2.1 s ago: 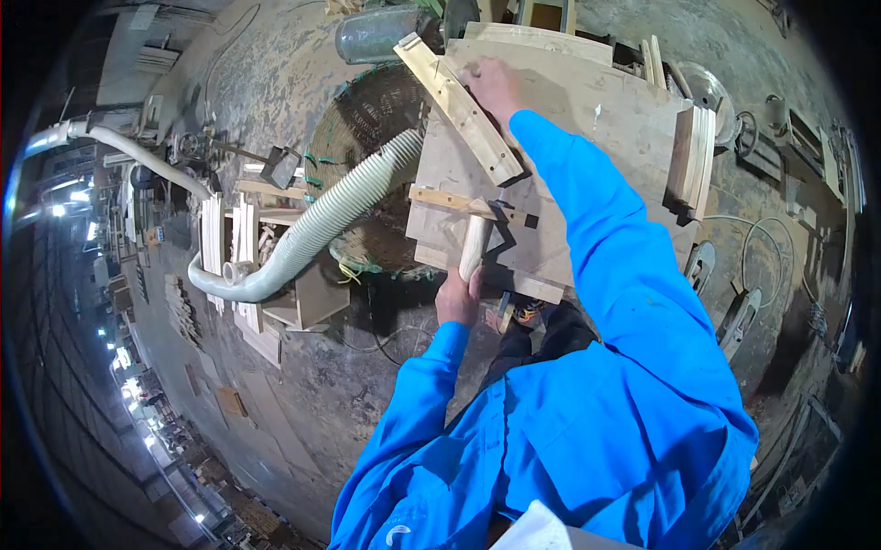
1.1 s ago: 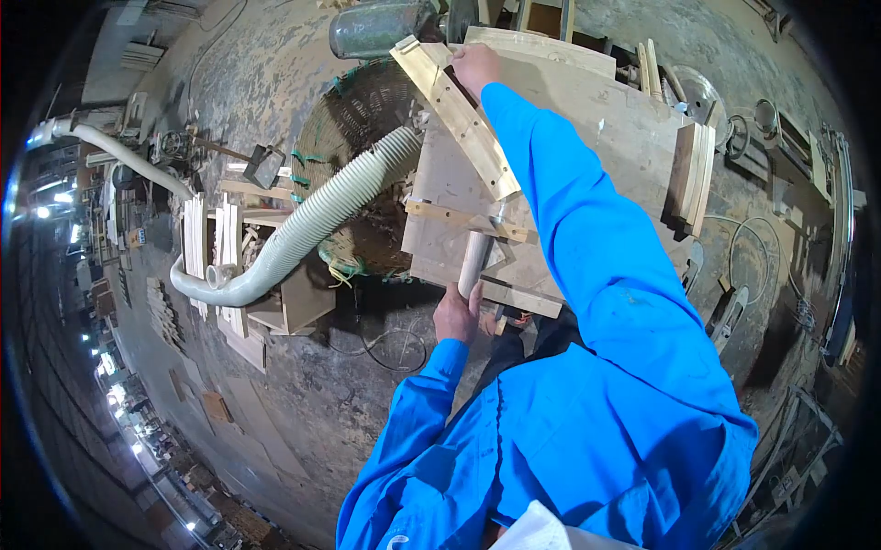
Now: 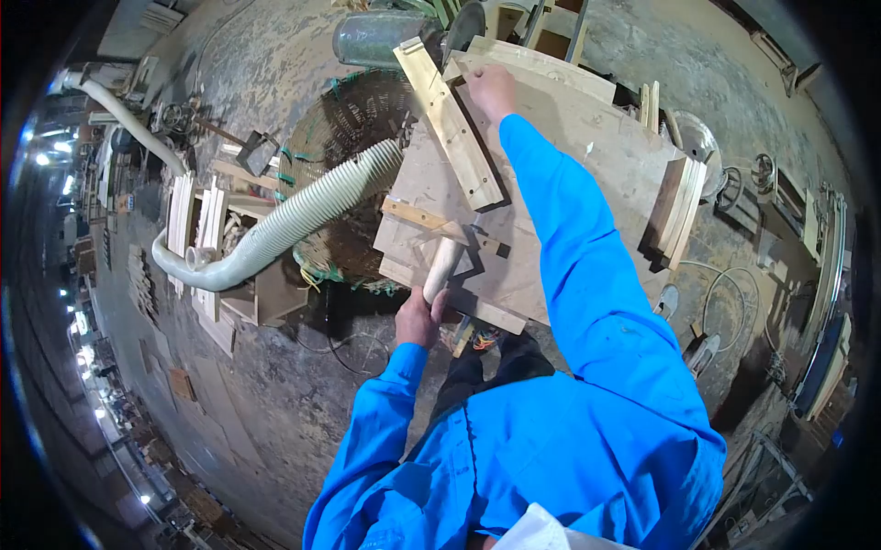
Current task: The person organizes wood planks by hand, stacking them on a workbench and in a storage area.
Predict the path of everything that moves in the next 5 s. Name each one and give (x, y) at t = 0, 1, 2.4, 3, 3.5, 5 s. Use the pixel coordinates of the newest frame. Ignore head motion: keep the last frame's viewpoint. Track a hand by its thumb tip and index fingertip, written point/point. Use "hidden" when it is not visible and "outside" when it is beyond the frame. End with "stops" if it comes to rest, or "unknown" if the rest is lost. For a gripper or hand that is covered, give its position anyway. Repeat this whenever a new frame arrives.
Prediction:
sliding plywood saw table with handle and angled fence: (530, 186) (476, 260) (424, 344) (436, 344) (519, 297) (519, 253)
short wooden strip: (465, 69) (525, 320) (299, 374) hidden hidden hidden
short wooden strip: (674, 209) (674, 209) (674, 209) (674, 209) (674, 209) (479, 139)
left hand: (445, 292)/(426, 298) (422, 329)/(410, 326) (298, 374)/(309, 374) (384, 405)/(382, 404) (359, 359)/(361, 350) (432, 314)/(416, 314)
right hand: (462, 73)/(471, 80) (523, 310)/(525, 306) (372, 396)/(377, 378) (378, 397)/(376, 379) (539, 371)/(566, 355) (485, 182)/(489, 168)

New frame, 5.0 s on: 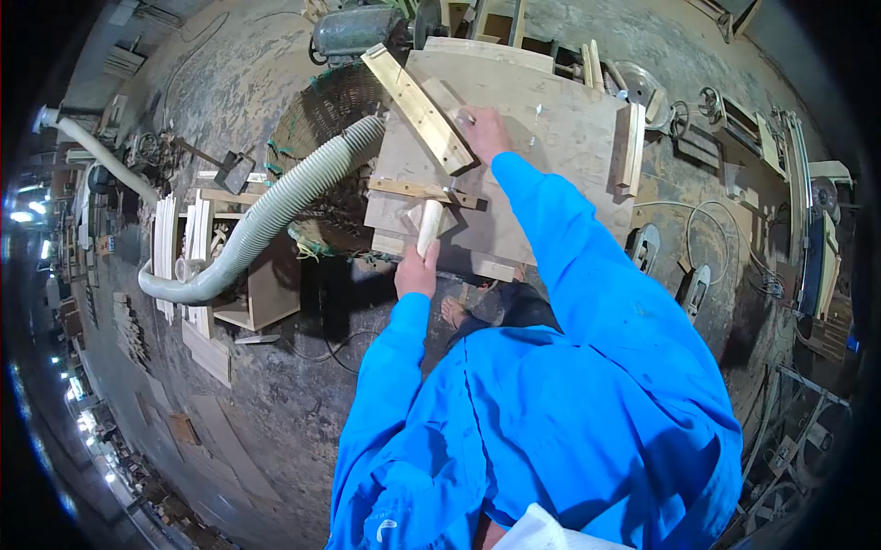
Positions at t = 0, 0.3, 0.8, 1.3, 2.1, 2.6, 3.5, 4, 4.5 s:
sliding plywood saw table with handle and angled fence: (504, 151) (491, 149) (504, 146) (526, 116) (528, 114) (515, 139) (518, 110) (521, 108) (514, 132)
short wooden strip: (449, 104) (428, 82) (420, 77) (424, 59) (447, 52) (433, 79) (424, 56) (430, 52) (430, 80)
left hand: (435, 243)/(418, 254) (436, 243)/(420, 256) (437, 241)/(421, 256) (444, 215)/(427, 231) (443, 207)/(427, 218) (437, 236)/(422, 246) (444, 211)/(427, 225) (444, 202)/(427, 214) (439, 230)/(421, 240)
right hand: (463, 121)/(464, 111) (432, 97)/(438, 96) (428, 88)/(433, 87) (439, 71)/(439, 68) (450, 67)/(457, 66) (448, 96)/(451, 98) (436, 62)/(438, 62) (440, 59)/(442, 59) (441, 86)/(448, 86)

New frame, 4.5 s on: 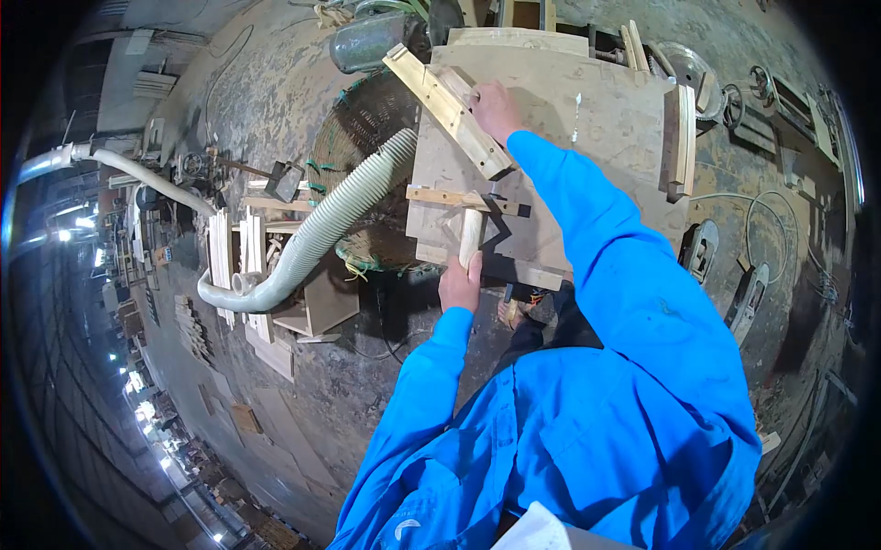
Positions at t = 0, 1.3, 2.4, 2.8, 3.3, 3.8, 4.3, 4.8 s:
short wooden strip: (457, 87) (445, 46) (438, 72) (432, 62) (440, 44) (443, 48) (464, 172) (419, 352)
left hand: (477, 254)/(462, 261) (484, 220)/(468, 235) unknown
right hand: (467, 96)/(474, 94) (451, 49)/(454, 50) (445, 76)/(452, 79) (437, 67)/(445, 68) (439, 42)/(449, 46) (448, 51)/(452, 50) (472, 175)/(473, 167) (413, 352)/(412, 340)

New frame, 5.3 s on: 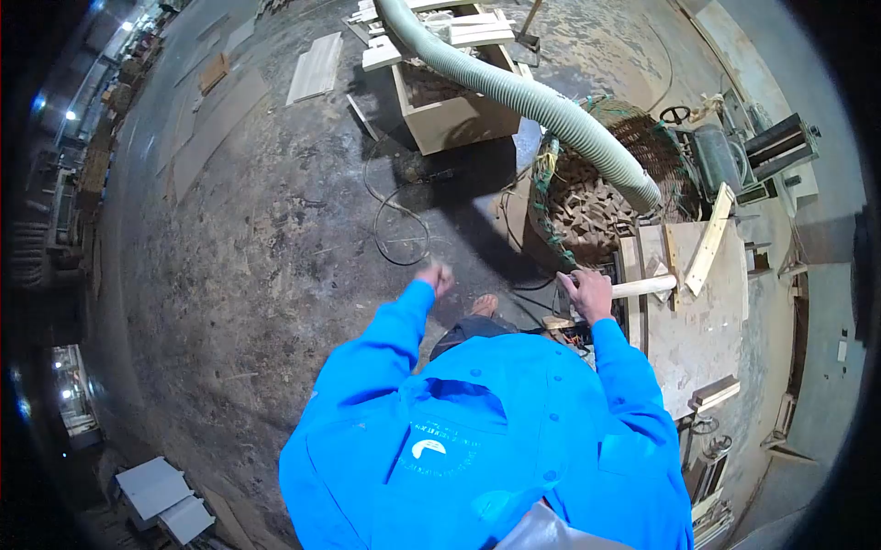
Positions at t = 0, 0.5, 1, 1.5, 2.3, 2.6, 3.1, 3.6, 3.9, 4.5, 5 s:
sliding plywood saw table with handle and angled fence: (695, 309) (687, 315) (684, 315) (684, 315) (680, 320) (681, 321) (675, 318) (674, 314) (674, 315) (684, 310) (693, 302)
short wooden strip: (716, 393) (716, 393) (716, 393) (716, 393) (722, 378) (714, 329) (713, 282) (715, 243) (717, 236) (723, 233) (731, 233)
left hand: (442, 257)/(444, 267) (453, 201)/(451, 212) (453, 291)/(444, 286) (589, 266)/(581, 258) (635, 298)/(619, 288) (637, 298)/(619, 288) (625, 298)/(607, 288) (630, 299)/(613, 285) (632, 299)/(614, 287) (648, 296)/(629, 282) (667, 295)/(649, 281)
right hand: (563, 278)/(576, 277) (562, 276)/(578, 281) (569, 281)/(581, 272) (700, 407)/(704, 415) (711, 387)/(717, 393) (703, 352)/(709, 353) (706, 301)/(710, 303) (712, 259)/(710, 262) (716, 252)/(713, 254) (722, 249)/(719, 249) (727, 247)/(728, 247)

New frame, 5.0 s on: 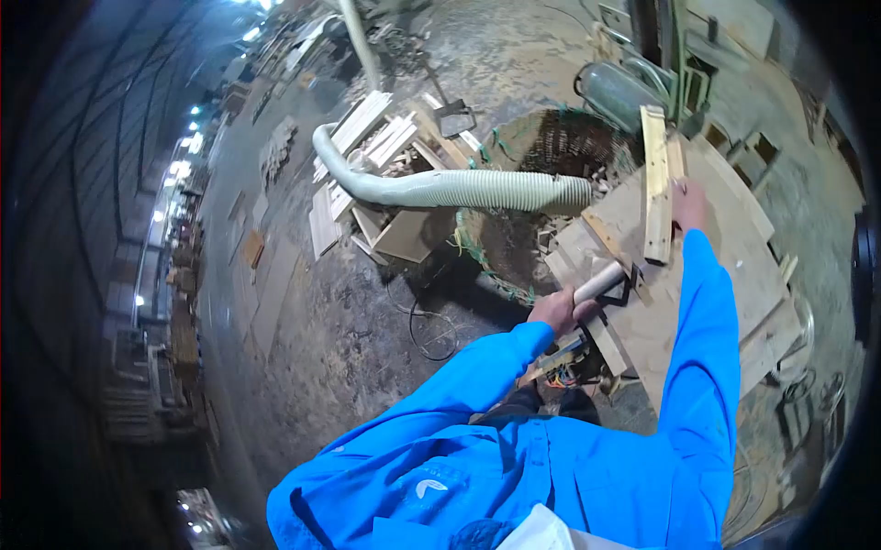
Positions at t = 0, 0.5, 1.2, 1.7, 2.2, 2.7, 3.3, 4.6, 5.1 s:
sliding plywood saw table with handle and angled fence: (674, 275) (667, 293) (650, 304) (667, 289) (681, 275) (674, 280) (659, 299) (679, 283) (664, 296)
short wooden strip: (676, 162) (675, 194) (644, 187) (658, 170) (673, 166) (673, 185) (649, 176) (687, 171) (655, 180)
left hand: (589, 305)/(567, 300) (572, 318)/(549, 313) (548, 333)/(528, 329) (564, 321)/(542, 318) (587, 304)/(565, 302) (577, 312)/(555, 303) (552, 330)/(531, 326) (584, 307)/(563, 300) (559, 324)/(539, 318)
right hand: (671, 185)/(676, 183) (669, 216)/(683, 210) (647, 212)/(650, 211) (658, 195)/(661, 192) (674, 179)/(678, 175) (675, 205)/(682, 207) (650, 197)/(650, 201) (680, 190)/(689, 187) (656, 196)/(658, 200)

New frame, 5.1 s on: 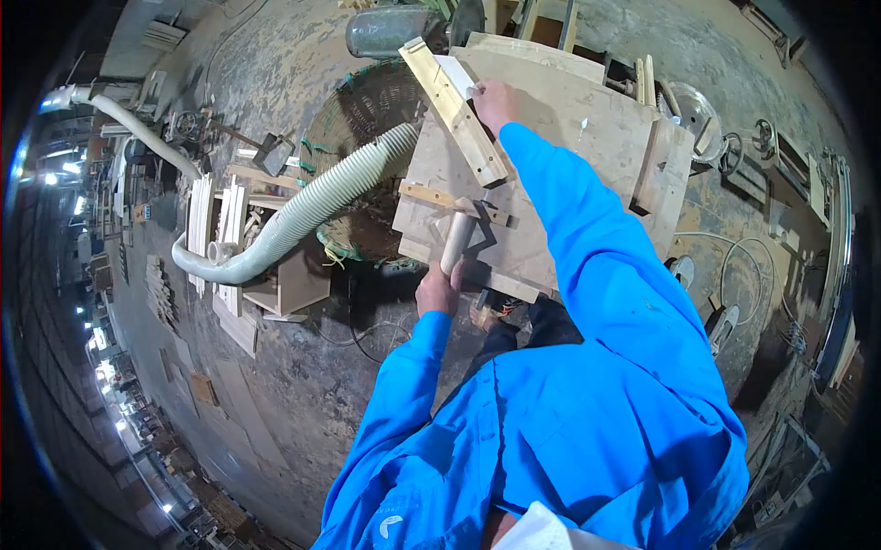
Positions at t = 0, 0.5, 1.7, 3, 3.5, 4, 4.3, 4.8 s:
sliding plywood saw table with handle and angled fence: (542, 168) (539, 173) (547, 150) (542, 155) (544, 135) (533, 153) (513, 181) (509, 208)
short wooden strip: (458, 77) (447, 68) (468, 55) (449, 51) (460, 39) (484, 70) (605, 94) (383, 241)
left hand: (461, 263)/(441, 271) (460, 268)/(442, 278) (468, 241)/(448, 244) (464, 252)/(447, 260) (471, 230)/(452, 242) (466, 248)/(446, 255) (461, 261)/(442, 269) (454, 282)/(438, 284)
right hand: (469, 89)/(474, 92) (459, 80)/(464, 83) (472, 68)/(477, 58) (454, 55)/(461, 57) (460, 43)/(469, 45) (487, 74)/(489, 72) (598, 94)/(593, 90) (383, 253)/(385, 239)

